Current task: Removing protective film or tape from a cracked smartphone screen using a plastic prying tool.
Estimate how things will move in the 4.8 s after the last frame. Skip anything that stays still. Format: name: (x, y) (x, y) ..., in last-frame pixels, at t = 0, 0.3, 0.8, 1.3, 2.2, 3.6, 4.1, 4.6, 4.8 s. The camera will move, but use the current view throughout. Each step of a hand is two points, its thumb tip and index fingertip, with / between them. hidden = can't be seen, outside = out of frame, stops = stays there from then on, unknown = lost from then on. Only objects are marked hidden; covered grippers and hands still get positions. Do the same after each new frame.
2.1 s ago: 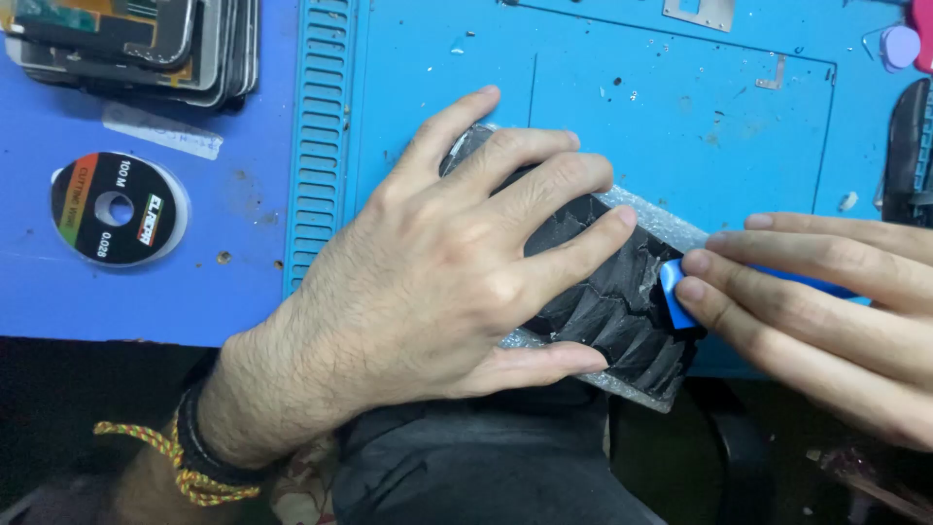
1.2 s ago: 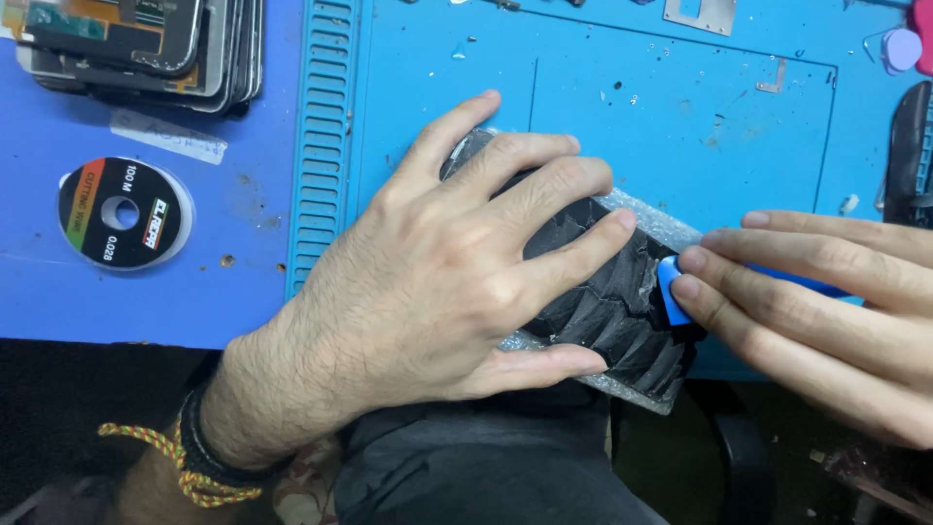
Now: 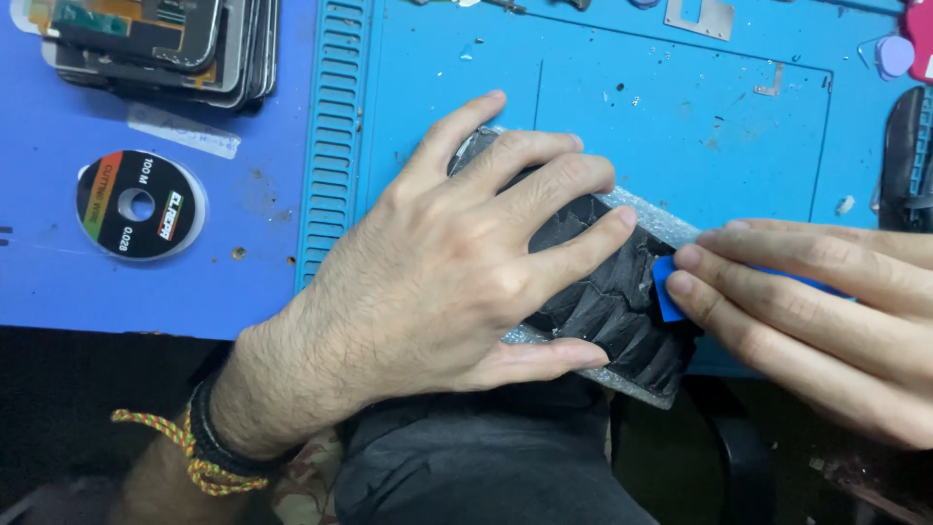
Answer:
blue plastic pry card: (717, 283) (718, 288) (711, 292) (711, 290) (721, 303) (801, 319) (732, 263) (753, 274) (762, 278)
cracked black phone screen: (574, 264) (573, 265) (567, 265) (567, 262) (566, 271) (599, 291) (586, 271) (600, 246) (589, 236)
left hand: (589, 365)/(613, 221) (588, 367)/(612, 222) (583, 364)/(607, 222) (582, 359)/(605, 216) (580, 363)/(605, 226) (593, 376)/(630, 214) (585, 349)/(636, 188) (582, 229)/(633, 191) (572, 220)/(609, 195)
right hand: (753, 336)/(671, 272) (749, 340)/(671, 274) (745, 326)/(673, 274) (737, 350)/(669, 280) (739, 346)/(679, 291) (773, 308)/(821, 298) (710, 262)/(740, 239) (676, 250)/(705, 219) (673, 240)/(708, 214)

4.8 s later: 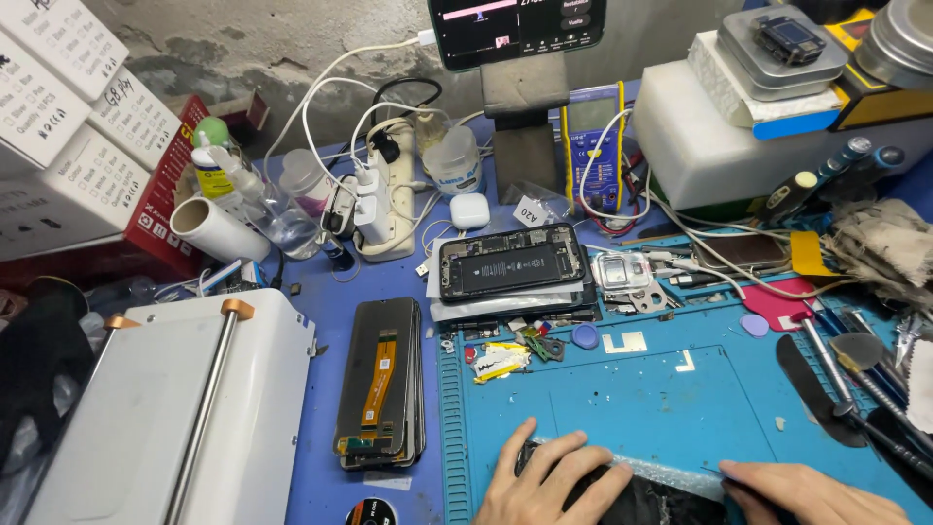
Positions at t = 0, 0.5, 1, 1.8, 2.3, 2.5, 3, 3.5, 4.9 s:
blue plastic pry card: (752, 505) (775, 509) (778, 511) (786, 522) (776, 524) outside outside outside (796, 514)
cracked black phone screen: (620, 505) outside outside outside outside stops
left hand: (603, 496)/(619, 473) outside/(626, 473) outside/(628, 477) outside/(626, 479) outside/(629, 477) outside/(623, 474) outside/(624, 473) outside/(624, 473) outside/(626, 474)
right hand: (728, 494)/(731, 464) (743, 490)/(745, 457) (741, 495)/(743, 458) (748, 513)/(767, 487) (758, 514)/(762, 492) (758, 506)/(766, 490) outside/(767, 512) (767, 511)/(769, 482) (775, 507)/(758, 469)

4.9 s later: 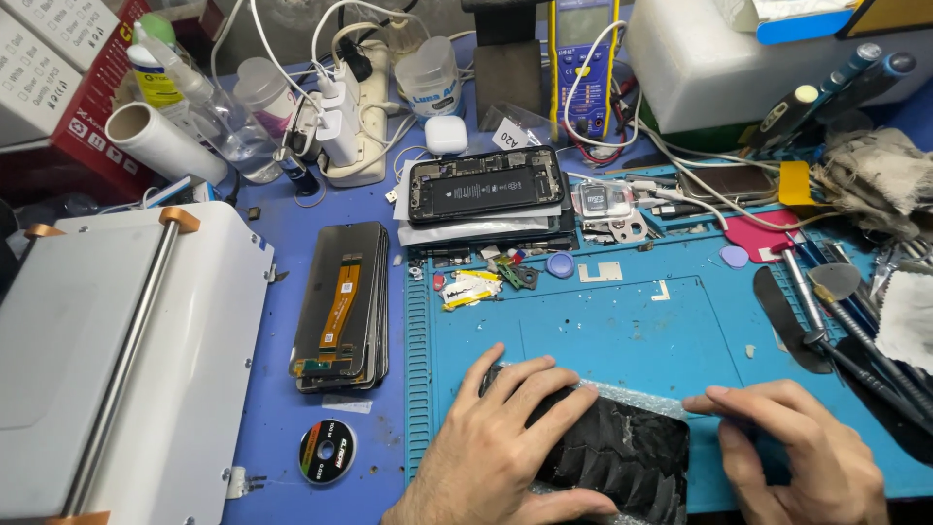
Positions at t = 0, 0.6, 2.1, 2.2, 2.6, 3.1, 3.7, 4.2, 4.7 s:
blue plastic pry card: (744, 426) (736, 443) outside outside outside outside (748, 436) (718, 431) (725, 440)
left hand: (608, 514)/(583, 388) (604, 512)/(580, 396) (608, 502)/(594, 388) (620, 504)/(601, 385) (620, 508)/(600, 392) (612, 509)/(584, 392) outside/(581, 400) (612, 524)/(579, 392) outside/(581, 397)
right hand: (725, 421)/(713, 384) (697, 423)/(696, 402) outside outside outside outside/(733, 488) (710, 425)/(720, 404) (711, 437)/(689, 404) (699, 435)/(692, 404)

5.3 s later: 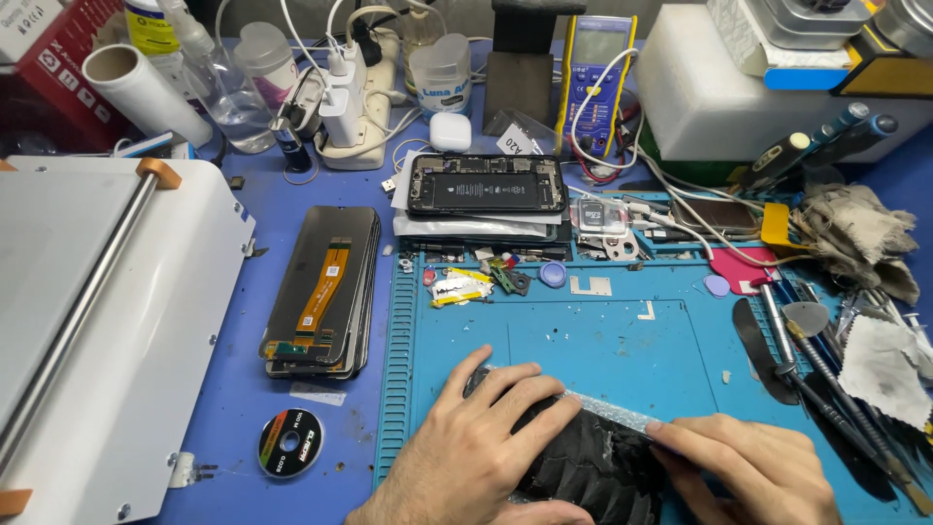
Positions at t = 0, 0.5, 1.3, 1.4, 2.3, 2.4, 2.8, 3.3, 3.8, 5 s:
blue plastic pry card: (682, 456) (683, 464) (678, 407) (673, 394) (662, 468) (666, 479) (659, 478) (649, 475) stops
cracked black phone screen: (558, 455) (559, 458) (535, 388) (531, 368) (545, 450) stops
left hand: (586, 519)/(565, 401) outside/(567, 402) (564, 453)/(548, 339) (558, 436)/(544, 326) (566, 502)/(562, 407) (567, 509)/(562, 408) (570, 515)/(559, 408) (576, 523)/(559, 404) stops
right hand: (667, 456)/(663, 424) (672, 468)/(660, 430) (679, 387)/(644, 374) (676, 405)/(630, 365) (635, 470)/(648, 462) (638, 477)/(654, 467) (627, 473)/(648, 469) (626, 476)/(631, 464) (646, 489)/(612, 463) (652, 500)/(620, 469)

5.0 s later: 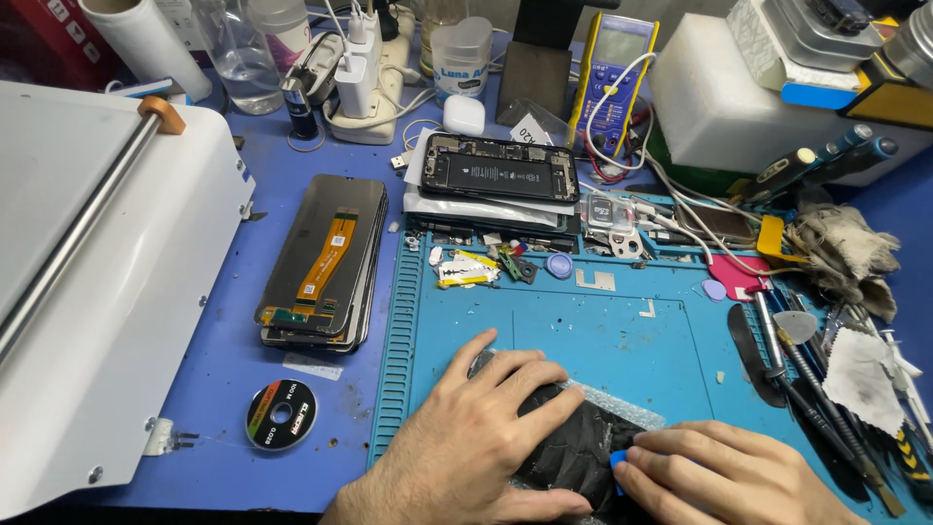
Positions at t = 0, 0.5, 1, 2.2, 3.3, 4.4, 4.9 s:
right hand: (653, 491)/(624, 459) (651, 485)/(627, 448) (649, 480)/(635, 453) (647, 488)/(629, 465) (677, 502)/(629, 461) (673, 511)/(610, 462) (664, 511)/(612, 468)

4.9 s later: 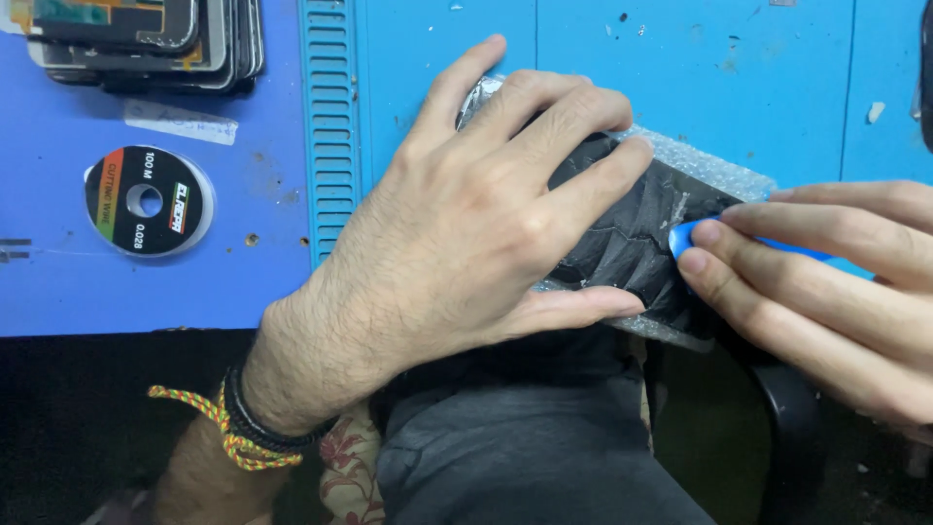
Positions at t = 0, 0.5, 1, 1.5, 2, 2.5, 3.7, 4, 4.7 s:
left hand: (620, 312)/(632, 145) (621, 316)/(633, 149) (621, 316)/(632, 149) (621, 320)/(633, 152) (620, 321)/(631, 157) (623, 322)/(634, 157) (625, 324)/(626, 161) stops

